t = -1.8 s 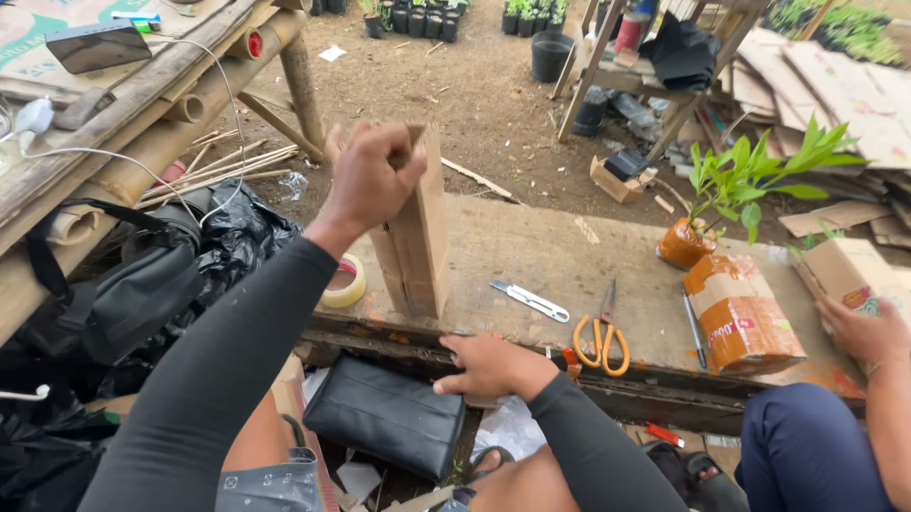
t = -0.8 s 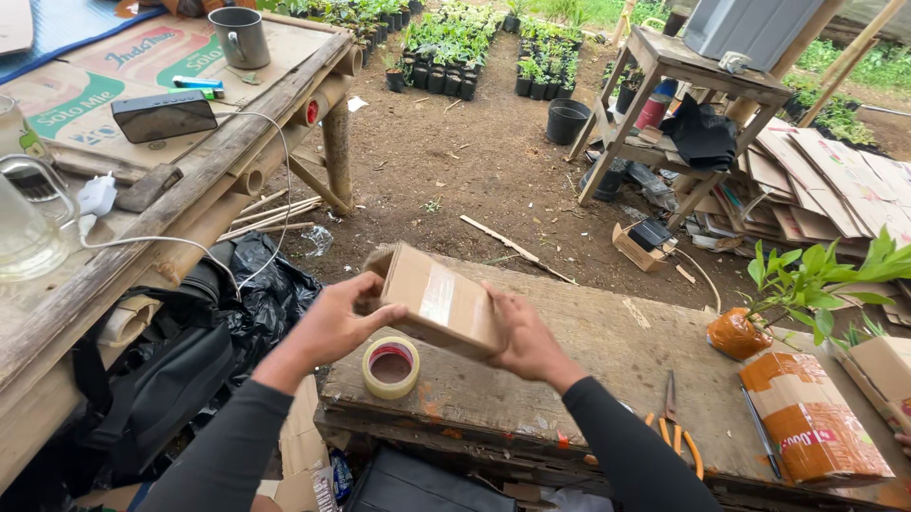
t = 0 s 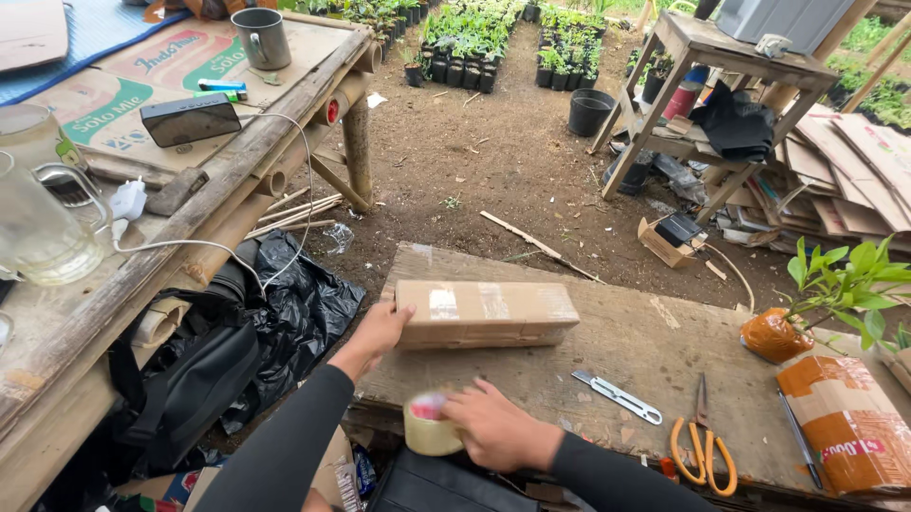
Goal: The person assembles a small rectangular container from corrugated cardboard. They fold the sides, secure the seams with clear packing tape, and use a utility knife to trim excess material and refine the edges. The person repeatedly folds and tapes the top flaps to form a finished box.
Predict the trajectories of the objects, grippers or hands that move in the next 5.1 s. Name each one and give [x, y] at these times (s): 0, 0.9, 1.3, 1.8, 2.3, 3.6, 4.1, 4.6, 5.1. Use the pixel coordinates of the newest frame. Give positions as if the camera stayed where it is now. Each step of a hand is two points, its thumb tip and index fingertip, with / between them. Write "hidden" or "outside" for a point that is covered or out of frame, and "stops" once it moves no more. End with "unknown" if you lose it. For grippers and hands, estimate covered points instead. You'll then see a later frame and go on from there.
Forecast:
long cardboard box: [481, 313] [486, 332] [486, 332] [486, 332] [486, 332] [486, 332] [486, 332] [486, 332] [497, 332]
roll of clear packing tape: [433, 424] [525, 382] [534, 386] [519, 402] [498, 450] [453, 408] [456, 405] [455, 409] [455, 417]
left hand: [423, 297]/[423, 309] [492, 409]/[504, 365] [489, 394]/[506, 354] [488, 366]/[493, 366] [436, 335]/[432, 335] [428, 313]/[421, 327] [428, 317]/[421, 332] [418, 325]/[403, 299] [425, 407]/[450, 333]
right hand: [466, 439]/[446, 421] [574, 399]/[564, 345] [544, 424]/[557, 385] [517, 472]/[525, 404] [487, 435]/[487, 441] [451, 395]/[448, 407] [456, 391]/[451, 403] [455, 396]/[450, 408] [470, 402]/[453, 420]

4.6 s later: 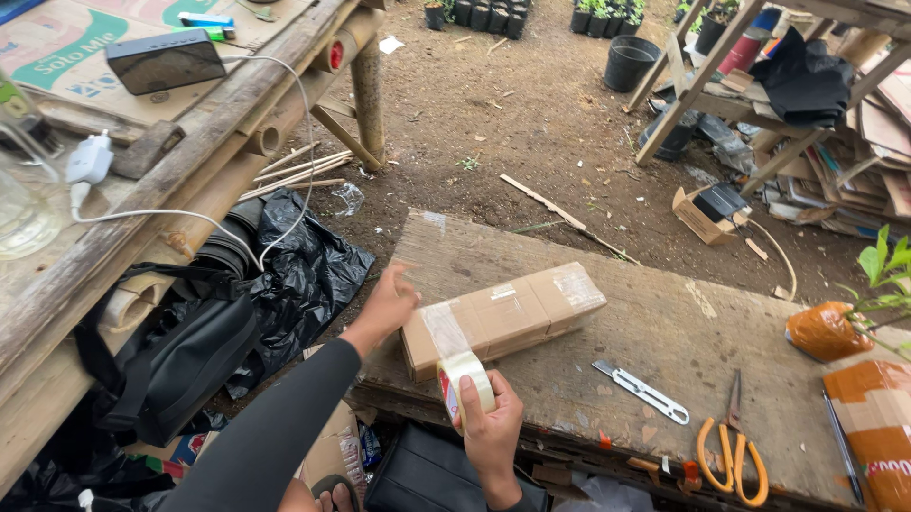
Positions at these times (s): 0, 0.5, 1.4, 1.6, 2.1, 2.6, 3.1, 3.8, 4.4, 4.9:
long cardboard box: [503, 317] [516, 316] [517, 325] [516, 326] [499, 307] [489, 296] [496, 306] [502, 304] [510, 311] [512, 324]
roll of clear packing tape: [464, 388] [465, 396] [464, 403] [465, 405] [455, 333] [447, 312] [465, 382] [454, 370] [453, 359] [452, 378]
left hand: [428, 294]/[413, 264] [432, 384]/[462, 306] [435, 381]/[441, 274] [435, 379]/[444, 284] [426, 315]/[444, 293] [434, 370]/[419, 268] [429, 366]/[429, 288] [411, 298]/[415, 314] [418, 266]/[419, 294] [415, 277]/[418, 300]
right hand: [465, 377]/[459, 387] [480, 384]/[462, 400] [479, 399]/[463, 413] [480, 395]/[464, 409] [473, 327]/[462, 330] [462, 309]/[447, 305] [478, 361]/[463, 376] [463, 358]/[451, 377] [467, 342]/[450, 359] [463, 359]/[449, 375]

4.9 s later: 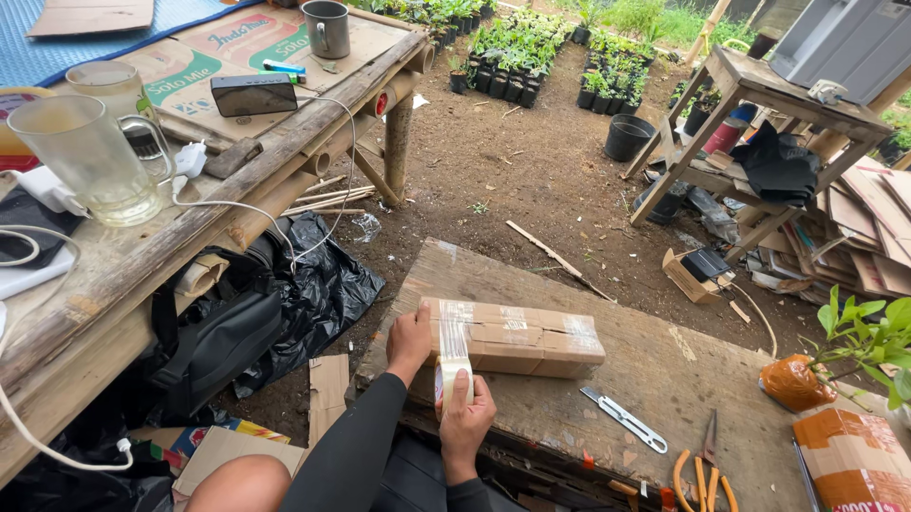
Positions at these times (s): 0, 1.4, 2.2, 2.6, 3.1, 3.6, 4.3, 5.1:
long cardboard box: [512, 337] [513, 380] [517, 379] [515, 350] [513, 351] [513, 356] [511, 341] [514, 327]
roll of clear packing tape: [453, 387] [443, 444] [456, 446] [464, 360] [460, 400] [455, 412] [466, 378] [462, 327]
left hand: [429, 293]/[428, 316] [433, 394]/[426, 391] [443, 382]/[434, 385] [437, 312]/[440, 334] [432, 310]/[434, 328] [431, 315]/[428, 341] [432, 286]/[442, 303] [441, 296]/[439, 307]
right hand: [464, 370]/[450, 385] [457, 425]/[443, 439] [472, 430]/[455, 445] [474, 353]/[461, 352] [472, 386]/[459, 402] [466, 406]/[454, 420] [477, 370]/[467, 369] [473, 298]/[459, 312]

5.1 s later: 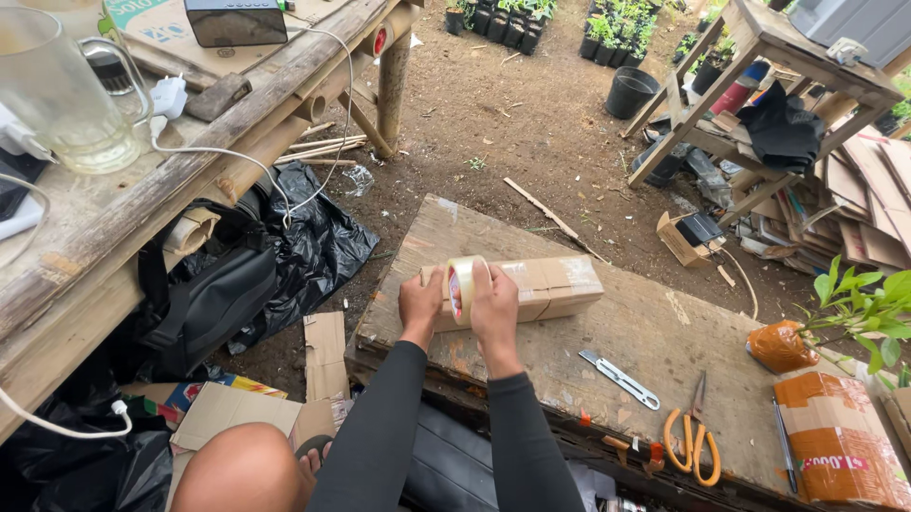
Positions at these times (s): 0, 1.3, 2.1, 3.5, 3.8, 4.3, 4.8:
long cardboard box: [518, 289] [516, 311] [516, 315] [511, 320] stops
roll of clear packing tape: [467, 289] [448, 386] [455, 388] [475, 413] [474, 413] [464, 412] [533, 403]
silver utility knife: [622, 380] [622, 380] [622, 380] [622, 380] [622, 380] [499, 324] [495, 327]
left hand: [445, 256]/[441, 266] [448, 261]/[440, 286] [513, 284]/[490, 254] [488, 408]/[460, 328] [484, 413]/[461, 336] [477, 417]/[476, 377] outside/[488, 500]
right hand: [480, 259]/[464, 273] [462, 358]/[442, 366] [469, 363]/[455, 377] [550, 368]/[524, 349] [520, 360]/[506, 343] [460, 361]/[483, 331] [467, 369]/[480, 328]

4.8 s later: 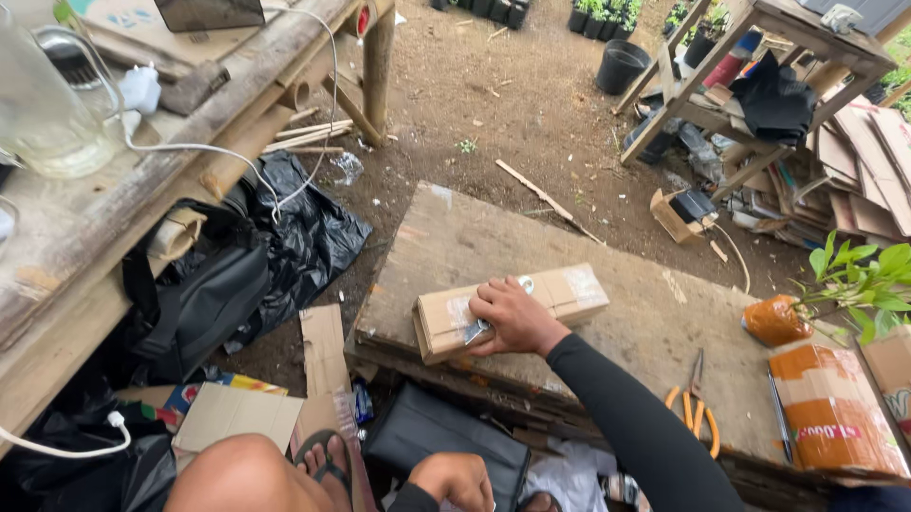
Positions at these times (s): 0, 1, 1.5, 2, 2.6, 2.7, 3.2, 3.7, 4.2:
long cardboard box: [510, 311] [505, 308] [548, 293] [549, 261] [518, 256] [527, 262] [545, 354] [509, 266] [511, 280]
roll of clear packing tape: [534, 388] [645, 368] [660, 373] [682, 371] stops
silver utility knife: [494, 313] [618, 371] [667, 350] [658, 348] [596, 390] [592, 385] [656, 361] [641, 348] [640, 357]
left hand: [483, 501]/[494, 482] [467, 362]/[402, 290] [528, 330]/[462, 256] [543, 287]/[557, 206] [518, 278]/[489, 246] [521, 325]/[499, 283] [513, 415]/[503, 412] [502, 255]/[521, 218] [528, 287]/[531, 261]
right hand: [468, 356]/[479, 315] [626, 386]/[635, 380] [655, 357]/[677, 353] [647, 353]/[646, 342] [620, 358]/[593, 351] [618, 370]/[599, 353] [675, 367]/[644, 360] [654, 369]/[635, 362] [656, 370]/[660, 344]

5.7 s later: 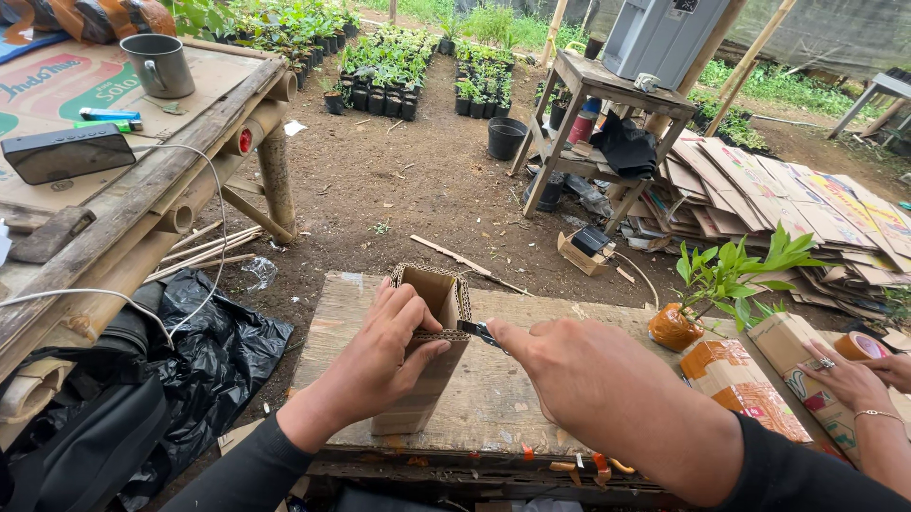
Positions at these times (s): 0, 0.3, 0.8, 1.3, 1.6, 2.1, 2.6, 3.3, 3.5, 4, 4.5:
long cardboard box: [426, 356] [428, 357] [429, 351] [429, 351] [429, 351] [427, 349] [430, 350] [425, 350] [424, 353] [417, 331] [416, 335]
silver utility knife: [481, 331] [482, 335] [490, 345] [483, 349] [493, 363] [487, 363] [489, 364] [479, 363] [483, 356] [556, 376] [482, 321]
left hand: [442, 345]/[430, 331] [447, 346]/[436, 334] [445, 343]/[436, 330] [442, 344]/[467, 300] [445, 349]/[470, 315] [437, 347]/[469, 309] [445, 346]/[475, 316] [440, 343]/[473, 307] [443, 331]/[459, 291] [430, 334]/[433, 305] [434, 325]/[432, 310]
right hand: [550, 373]/[492, 325] [542, 370]/[490, 325] [530, 368]/[496, 331] [535, 399]/[494, 341] [538, 399]/[504, 352] [530, 398]/[499, 355] [531, 395]/[498, 352] [504, 401]/[488, 351] [510, 395]/[497, 347] [556, 403]/[558, 364] [500, 346]/[496, 312]

